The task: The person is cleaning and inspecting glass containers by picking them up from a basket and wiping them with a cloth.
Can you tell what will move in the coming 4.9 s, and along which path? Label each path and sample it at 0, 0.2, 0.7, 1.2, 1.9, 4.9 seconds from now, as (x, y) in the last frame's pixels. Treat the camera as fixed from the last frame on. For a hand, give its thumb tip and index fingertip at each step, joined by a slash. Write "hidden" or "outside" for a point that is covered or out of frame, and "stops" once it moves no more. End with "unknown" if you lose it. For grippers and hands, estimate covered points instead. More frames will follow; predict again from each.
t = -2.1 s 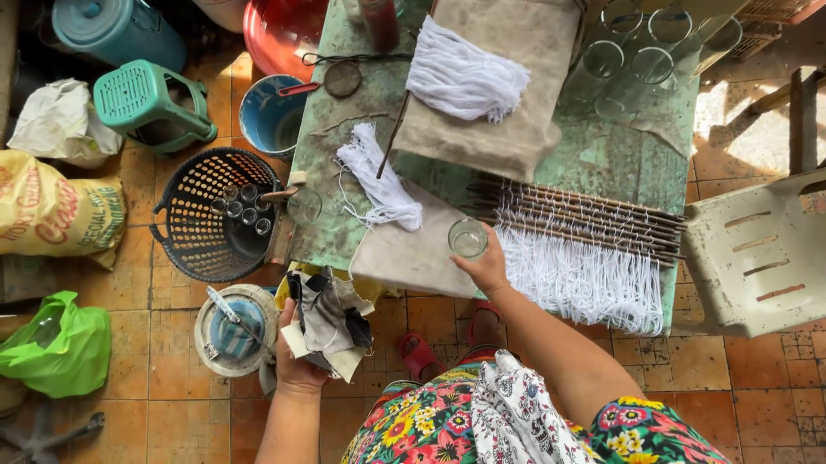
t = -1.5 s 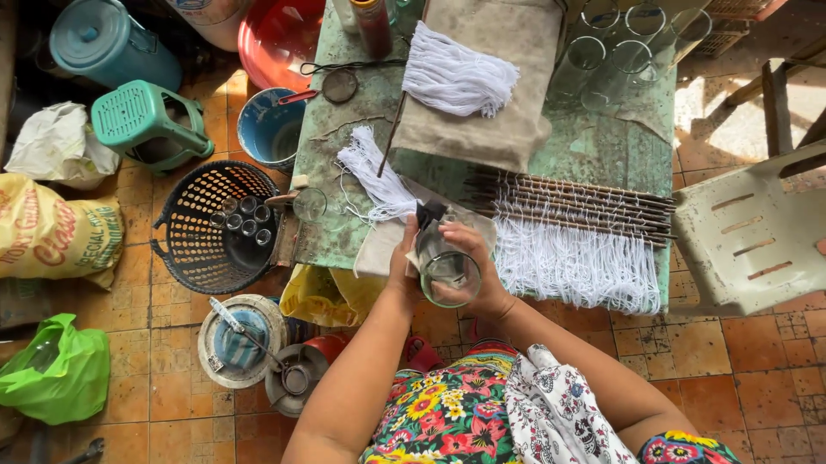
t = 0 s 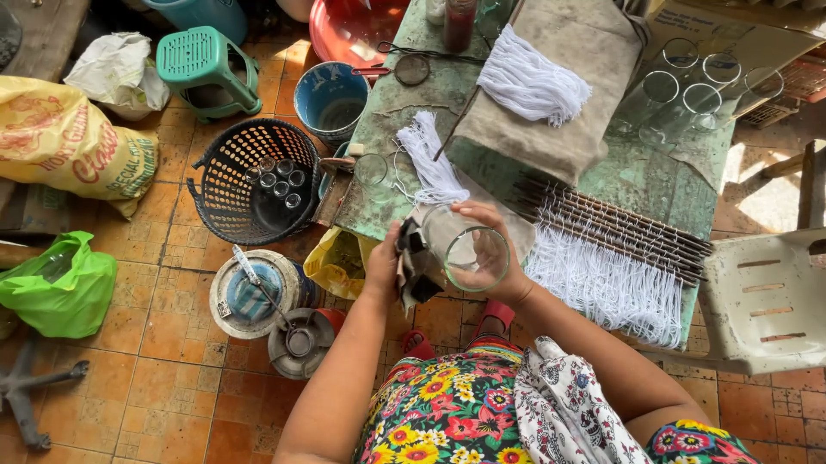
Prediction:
black and grey patchwork cloth: (416, 264) (382, 287) (274, 387) (266, 403) (286, 336) hidden
clear glass container: (465, 250) (464, 254) (272, 327) (301, 326) (336, 274) hidden
left hand: (400, 223)/(415, 235) (353, 250)/(370, 260) (218, 387)/(244, 367) (211, 408)/(233, 386) (238, 330)/(259, 318) unknown
right hand: (438, 272)/(463, 214) (441, 284)/(459, 220) (289, 308)/(263, 327) (302, 346)/(285, 305) (329, 305)/(325, 228) (361, 187)/(386, 147)

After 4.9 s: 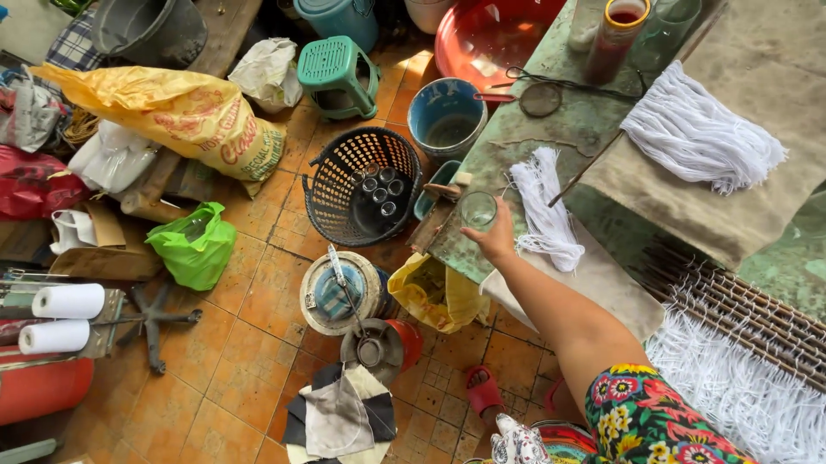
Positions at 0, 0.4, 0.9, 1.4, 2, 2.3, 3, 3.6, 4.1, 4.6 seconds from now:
black and grey patchwork cloth: hidden (376, 340) (612, 270) (667, 303) (520, 308) (520, 314) (519, 320) (522, 336) (467, 302) (493, 213)
clear glass container: (476, 214) (502, 273) (653, 341) (809, 362) outside outside outside outside hidden hidden
right hand: (459, 232)/(493, 194) (479, 301)/(508, 245) (619, 353)/(679, 306) (789, 377)/outside outside outside outside (584, 375)/(595, 334) (450, 338)/(466, 303) (387, 390)/(417, 408)

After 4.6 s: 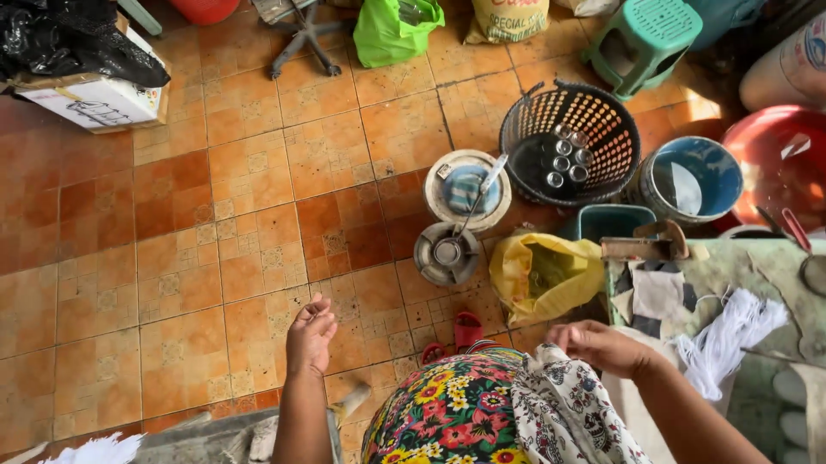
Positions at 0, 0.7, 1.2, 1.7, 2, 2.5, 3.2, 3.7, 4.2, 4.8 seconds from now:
clear glass container: (554, 180) (554, 180) (554, 180) (554, 180) (554, 180) (554, 180) (554, 180) (554, 180) (570, 176) (567, 137)
left hand: (329, 313)/(325, 302) (304, 200)/(305, 196) (206, 119)/(210, 117) (270, 27)/(275, 32) outside outside (572, 35)/(571, 44) (559, 144)/(563, 150) (565, 180)/(574, 191) (569, 127)/(578, 131)

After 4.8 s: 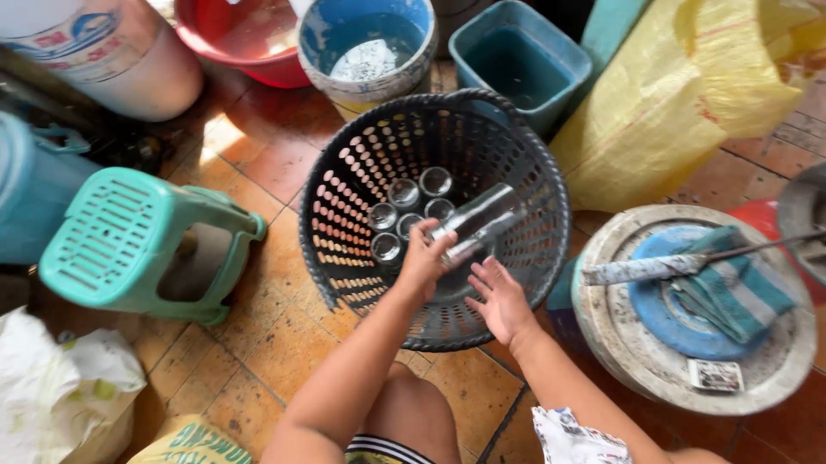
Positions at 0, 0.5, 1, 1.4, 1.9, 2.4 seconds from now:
clear glass container: (472, 224) (503, 277) (509, 292) (524, 299) (513, 296) (516, 295)
clear glass container: (386, 249) (389, 254) (393, 259) (420, 245) (443, 253) (451, 262)
left hand: (455, 233)/(436, 221) (415, 248)/(392, 231) (409, 250)/(376, 230) (382, 234)/(384, 225) (408, 238)/(417, 225) (425, 247)/(437, 238)
right hand: (491, 258)/(484, 258) (493, 286)/(482, 269) (531, 292)/(489, 278) (558, 306)/(504, 282) (517, 341)/(492, 283) (520, 325)/(490, 263)

